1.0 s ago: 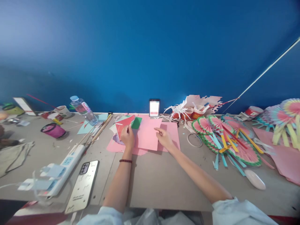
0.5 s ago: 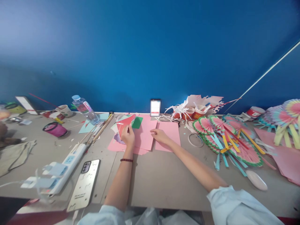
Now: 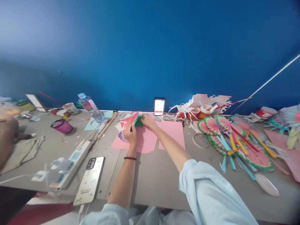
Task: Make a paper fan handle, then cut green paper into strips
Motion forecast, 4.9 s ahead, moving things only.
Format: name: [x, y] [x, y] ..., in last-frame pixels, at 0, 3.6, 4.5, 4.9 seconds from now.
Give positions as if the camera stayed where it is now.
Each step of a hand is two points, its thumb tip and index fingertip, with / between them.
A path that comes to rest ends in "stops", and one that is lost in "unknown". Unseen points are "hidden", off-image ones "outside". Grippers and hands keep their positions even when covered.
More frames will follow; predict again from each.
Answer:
bright green paper square: [139, 122] [164, 126] [160, 132] [160, 132]
black-handled scissors: [192, 126] [192, 126] [187, 124] [185, 123]
stack of red and pale green papers: [128, 124] [135, 127] stops
left hand: [132, 124]/[135, 124] [160, 128]/[157, 132] [156, 134]/[154, 138] [156, 134]/[155, 139]
right hand: [141, 119]/[141, 118] [171, 126]/[171, 130] [182, 124]/[179, 123] [182, 125]/[180, 124]

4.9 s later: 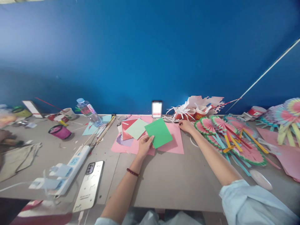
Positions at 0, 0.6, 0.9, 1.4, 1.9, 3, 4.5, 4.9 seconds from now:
bright green paper square: [159, 133] [158, 132] [156, 131] [153, 129] [155, 130] [157, 131] stops
black-handled scissors: [183, 124] [183, 126] [188, 131] [184, 144] [178, 149] stops
left hand: [154, 136]/[154, 141] [154, 135]/[152, 141] [153, 134]/[152, 138] [150, 133]/[148, 139] [152, 134]/[151, 138] stops
right hand: [180, 126]/[178, 125] [183, 127]/[182, 125] [191, 133]/[191, 133] [181, 148]/[183, 150] [175, 153]/[179, 154] [175, 152]/[177, 153] stops

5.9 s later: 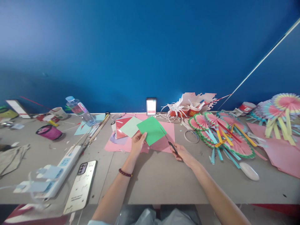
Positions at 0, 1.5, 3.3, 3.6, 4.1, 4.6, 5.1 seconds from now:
left hand: [148, 133]/[147, 136] [148, 133]/[147, 135] [148, 134]/[147, 134] [149, 134]/[147, 133] [151, 135]/[149, 134] [155, 137]/[153, 135] [155, 137]/[153, 135]

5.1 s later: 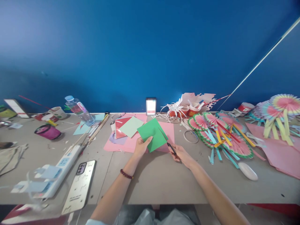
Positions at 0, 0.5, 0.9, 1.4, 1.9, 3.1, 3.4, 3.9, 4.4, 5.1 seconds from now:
bright green paper square: [153, 134] [153, 134] [153, 134] [153, 134] [152, 135] [156, 138] [156, 138] [156, 138] [156, 138] [157, 140]
left hand: [155, 137]/[152, 135] [154, 137]/[152, 136] [154, 137]/[152, 136] [154, 136]/[152, 136] [154, 137]/[152, 136] [157, 140]/[157, 139] [157, 140]/[157, 138] [157, 140]/[157, 138] [157, 140]/[157, 138] [160, 142]/[159, 140]

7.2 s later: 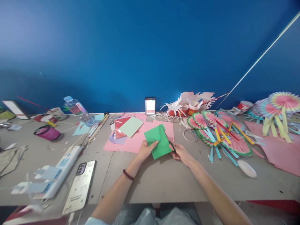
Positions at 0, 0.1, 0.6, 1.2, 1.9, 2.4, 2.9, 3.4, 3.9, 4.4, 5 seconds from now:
bright green paper square: [158, 141] [158, 141] [158, 141] [158, 141] [157, 140] [145, 132] [142, 131] [145, 133] stops
left hand: [159, 141]/[159, 140] [159, 141]/[159, 140] [159, 141]/[159, 140] [159, 141]/[159, 140] [158, 140]/[157, 139] [146, 131]/[144, 130] [143, 130]/[142, 130] [146, 132]/[145, 131] stops
right hand: [168, 145]/[171, 149] [168, 145]/[171, 149] [168, 145]/[172, 149] [168, 145]/[172, 149] [169, 143]/[172, 148] [166, 148]/[170, 151] stops

